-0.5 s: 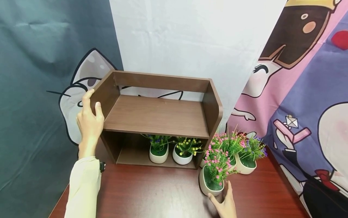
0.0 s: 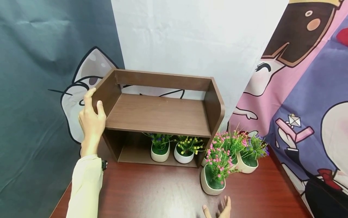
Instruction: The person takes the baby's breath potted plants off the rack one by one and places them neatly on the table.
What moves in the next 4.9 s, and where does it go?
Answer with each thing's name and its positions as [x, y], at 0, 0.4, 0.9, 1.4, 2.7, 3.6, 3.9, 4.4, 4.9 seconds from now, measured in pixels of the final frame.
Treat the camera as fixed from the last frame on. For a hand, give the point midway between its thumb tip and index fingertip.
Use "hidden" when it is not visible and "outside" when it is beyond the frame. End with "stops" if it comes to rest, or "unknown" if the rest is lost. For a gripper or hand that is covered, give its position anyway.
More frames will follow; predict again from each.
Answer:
blue-purple baby's breath in oval cream pot: [160, 147] [160, 147] [160, 147] [160, 147] [160, 148] [159, 147] [159, 149] [159, 152] [159, 159]

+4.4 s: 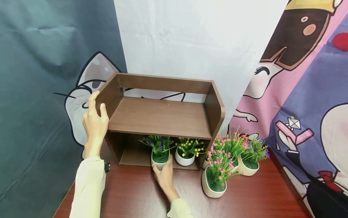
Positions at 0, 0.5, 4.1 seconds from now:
right hand: [162, 160] [162, 169] unknown

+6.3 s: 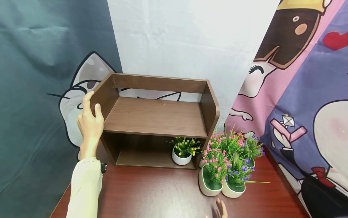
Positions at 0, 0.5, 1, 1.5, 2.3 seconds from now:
right hand: [213, 209] [187, 195] [182, 172] [184, 161] [182, 156]

